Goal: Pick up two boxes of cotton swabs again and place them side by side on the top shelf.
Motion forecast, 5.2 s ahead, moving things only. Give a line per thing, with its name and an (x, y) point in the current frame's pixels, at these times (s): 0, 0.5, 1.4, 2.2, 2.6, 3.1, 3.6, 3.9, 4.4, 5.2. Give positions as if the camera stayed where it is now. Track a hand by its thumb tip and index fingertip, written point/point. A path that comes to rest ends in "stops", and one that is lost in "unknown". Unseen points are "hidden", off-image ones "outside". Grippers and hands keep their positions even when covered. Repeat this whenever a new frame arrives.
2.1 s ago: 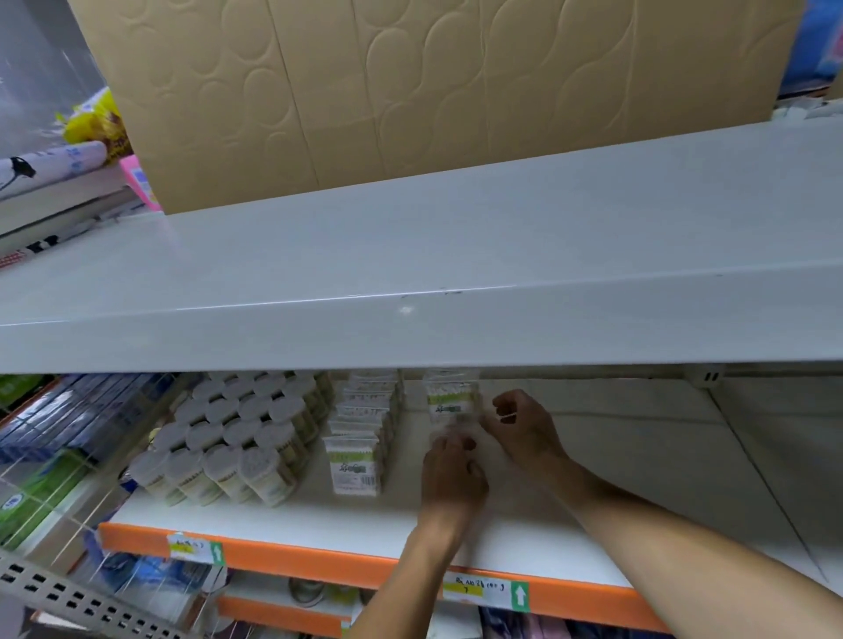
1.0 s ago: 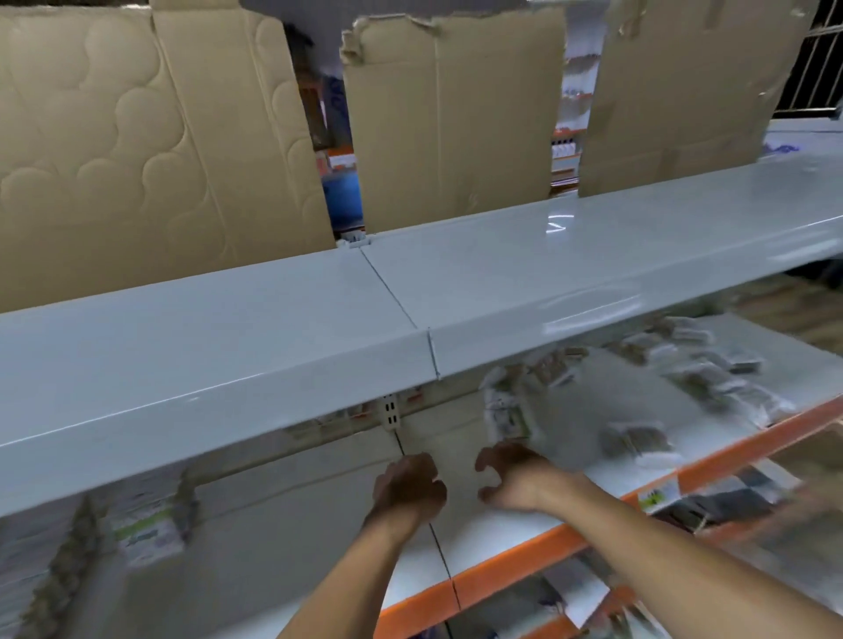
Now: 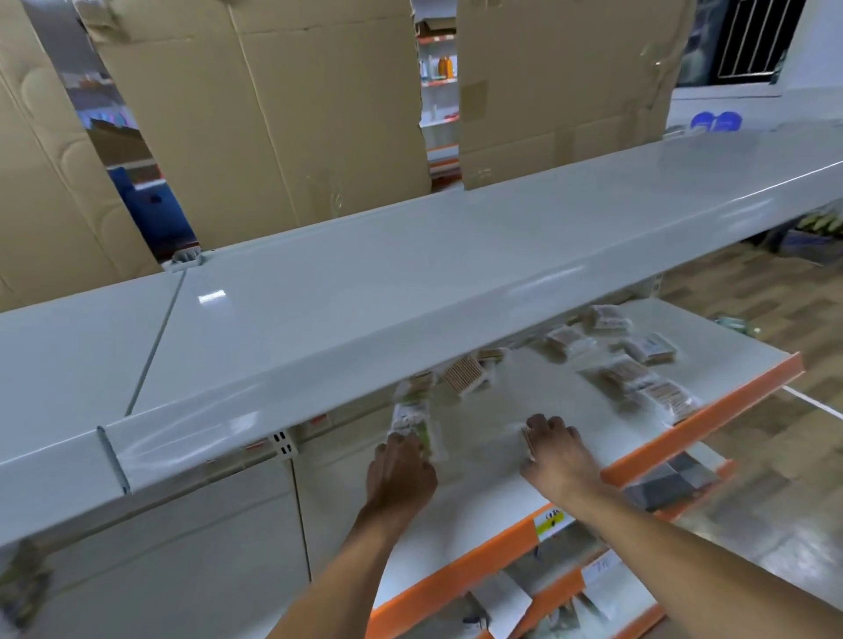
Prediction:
green-labelled cotton swab pack: (418, 432) (425, 457) (401, 484) (192, 600) outside outside outside outside outside hidden
green-labelled cotton swab pack: (533, 440) (488, 442) (463, 461) (272, 550) (115, 613) outside outside outside outside outside
left hand: (420, 460)/(419, 442) (397, 451)/(401, 441) (390, 504)/(380, 492) (177, 637)/(162, 635) outside outside outside outside outside outside
right hand: (528, 458)/(531, 429) (499, 420)/(486, 427) (460, 459)/(468, 446) (264, 555)/(272, 536) (105, 626)/(118, 604) outside outside outside outside outside

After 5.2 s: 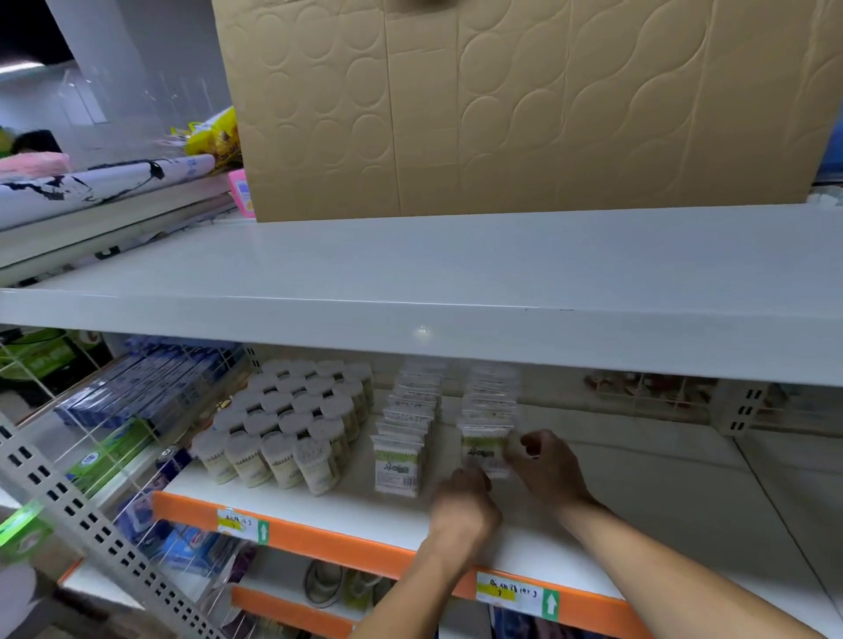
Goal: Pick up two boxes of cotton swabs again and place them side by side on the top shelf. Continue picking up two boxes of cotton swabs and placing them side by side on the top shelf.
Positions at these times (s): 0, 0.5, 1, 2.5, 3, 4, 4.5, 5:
left hand: (478, 490)/(485, 475) (576, 488)/(572, 478) (740, 523)/(728, 509) outside outside outside outside outside
right hand: (504, 450)/(520, 446) (609, 508)/(611, 478) (804, 576)/(789, 542) outside outside outside outside outside

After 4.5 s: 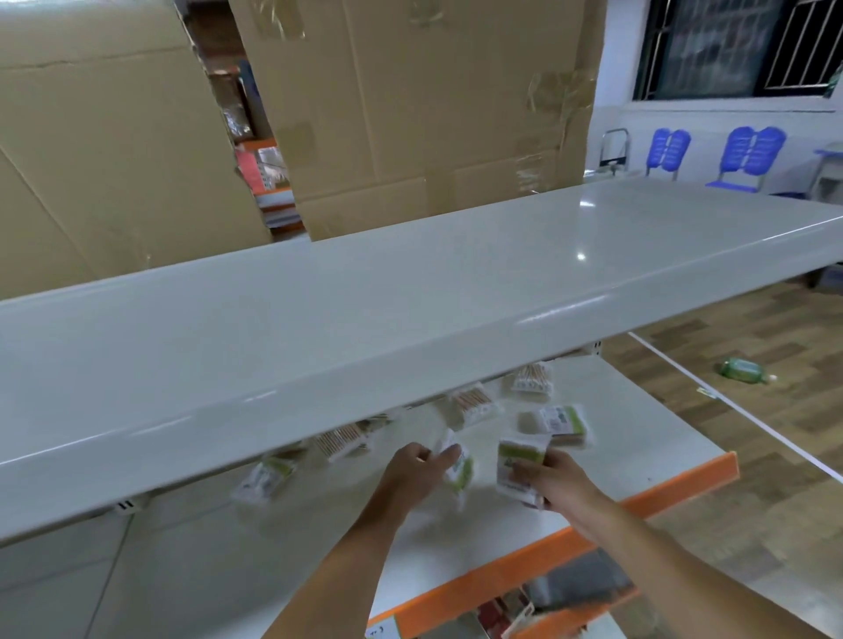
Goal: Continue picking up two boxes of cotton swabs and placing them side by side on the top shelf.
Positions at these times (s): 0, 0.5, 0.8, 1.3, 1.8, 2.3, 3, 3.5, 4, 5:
green-labelled cotton swab pack: (456, 468) (437, 493) (427, 506) (405, 508) (313, 535) (176, 598) outside outside outside outside
green-labelled cotton swab pack: (520, 468) (509, 480) (497, 488) (470, 488) (382, 506) (257, 552) outside outside outside outside
left hand: (460, 448)/(439, 469) (431, 503)/(426, 482) (420, 512)/(416, 496) (392, 510)/(384, 516) (305, 548)/(290, 553) (159, 630)/(145, 636) outside outside outside outside
right hand: (512, 477)/(510, 469) (502, 485)/(501, 469) (490, 493)/(489, 476) (459, 496)/(463, 485) (373, 513)/(375, 501) (252, 567)/(256, 550) outside outside outside outside

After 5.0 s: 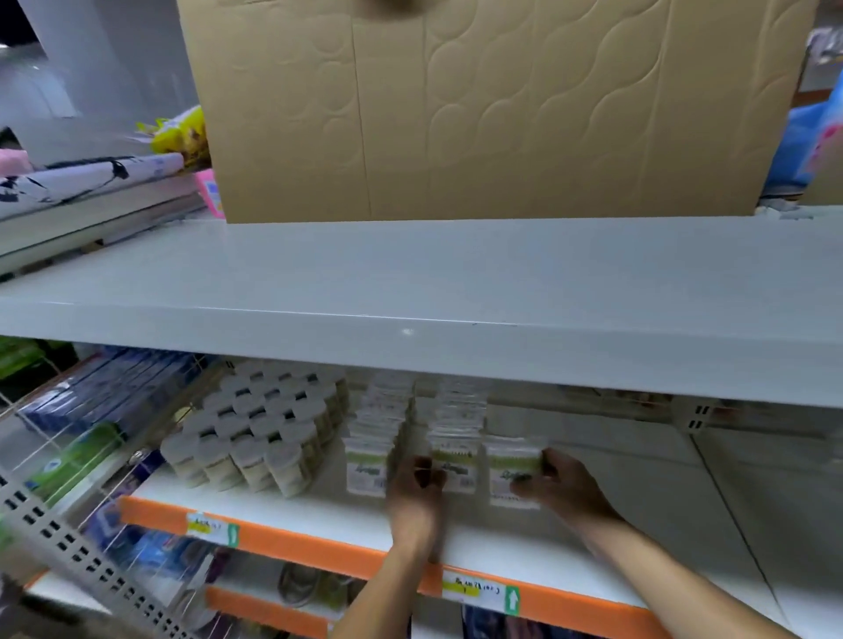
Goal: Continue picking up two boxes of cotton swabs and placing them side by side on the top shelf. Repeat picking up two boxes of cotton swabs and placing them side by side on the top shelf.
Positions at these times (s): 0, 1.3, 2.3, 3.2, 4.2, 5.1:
green-labelled cotton swab pack: (514, 474) (450, 477) stops
left hand: (441, 471)/(441, 469) (425, 503)/(426, 474) (457, 530)/(444, 513) (775, 585)/(740, 557) outside outside
right hand: (513, 488)/(516, 470) (447, 491)/(473, 472) (517, 502)/(528, 516) outside/(840, 610) outside outside

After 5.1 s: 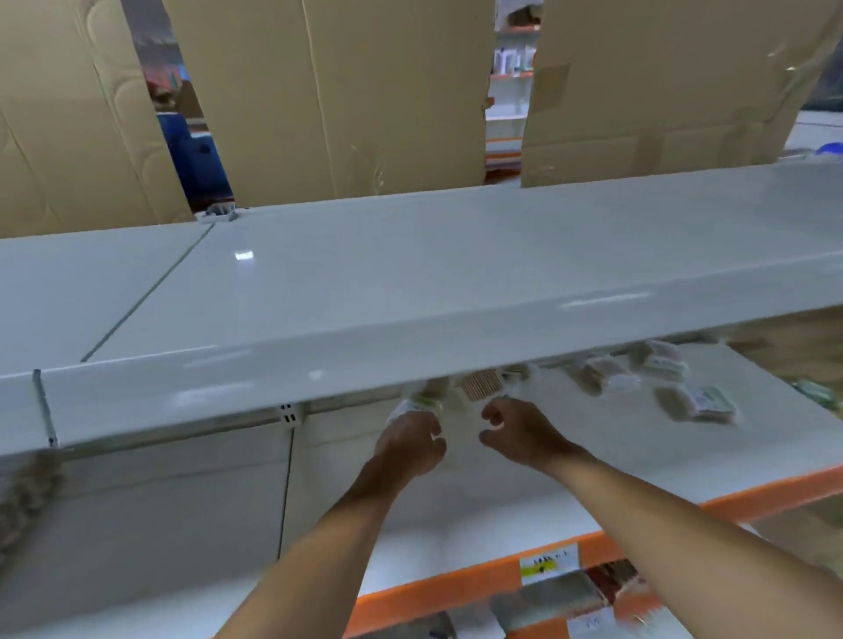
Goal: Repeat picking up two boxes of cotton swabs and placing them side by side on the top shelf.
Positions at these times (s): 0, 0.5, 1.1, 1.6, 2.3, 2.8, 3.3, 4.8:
green-labelled cotton swab pack: (411, 410) (411, 411) (420, 446) (411, 466) (392, 484) (348, 492) (255, 510) (128, 439)
green-labelled cotton swab pack: (481, 385) (481, 385) (461, 435) (466, 453) (485, 465) (426, 461) (349, 488) (174, 485)
left hand: (441, 434)/(440, 427) (439, 438)/(419, 407) (405, 444)/(407, 437) (407, 466)/(378, 457) (382, 493)/(373, 484) (342, 502)/(325, 496) (237, 537)/(226, 533) (85, 457)/(87, 445)
right hand: (483, 431)/(487, 412) (491, 414)/(498, 371) (492, 415)/(464, 416) (464, 440)/(454, 400) (469, 472)/(466, 439) (420, 466)/(423, 458) (342, 491)/(344, 482) (166, 483)/(182, 486)

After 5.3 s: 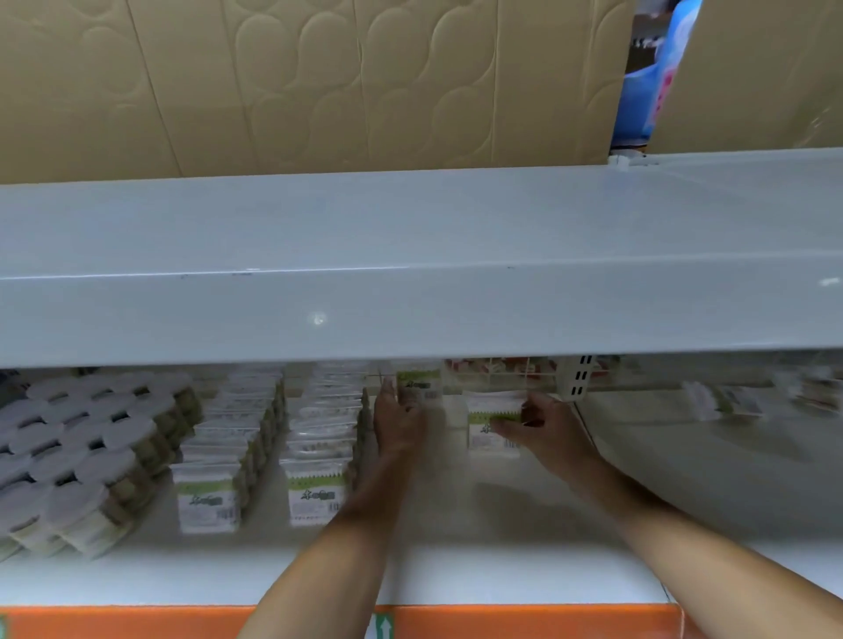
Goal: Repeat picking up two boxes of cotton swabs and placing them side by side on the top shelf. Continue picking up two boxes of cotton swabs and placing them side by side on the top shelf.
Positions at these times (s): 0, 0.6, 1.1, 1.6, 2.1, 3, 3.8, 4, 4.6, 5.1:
green-labelled cotton swab pack: (495, 423) (425, 393) (415, 393) (418, 390) (418, 390) (418, 390) hidden hidden hidden hidden
left hand: (418, 398)/(402, 383) (408, 459)/(411, 420) (411, 458)/(413, 426) (415, 455)/(422, 430) (500, 465)/(498, 454) (811, 500)/(784, 480) outside outside outside outside
right hand: (491, 425)/(502, 413) (421, 401)/(442, 377) (413, 395)/(437, 398) (434, 394)/(454, 384) (526, 461)/(530, 445) outside/(835, 492) outside outside outside outside

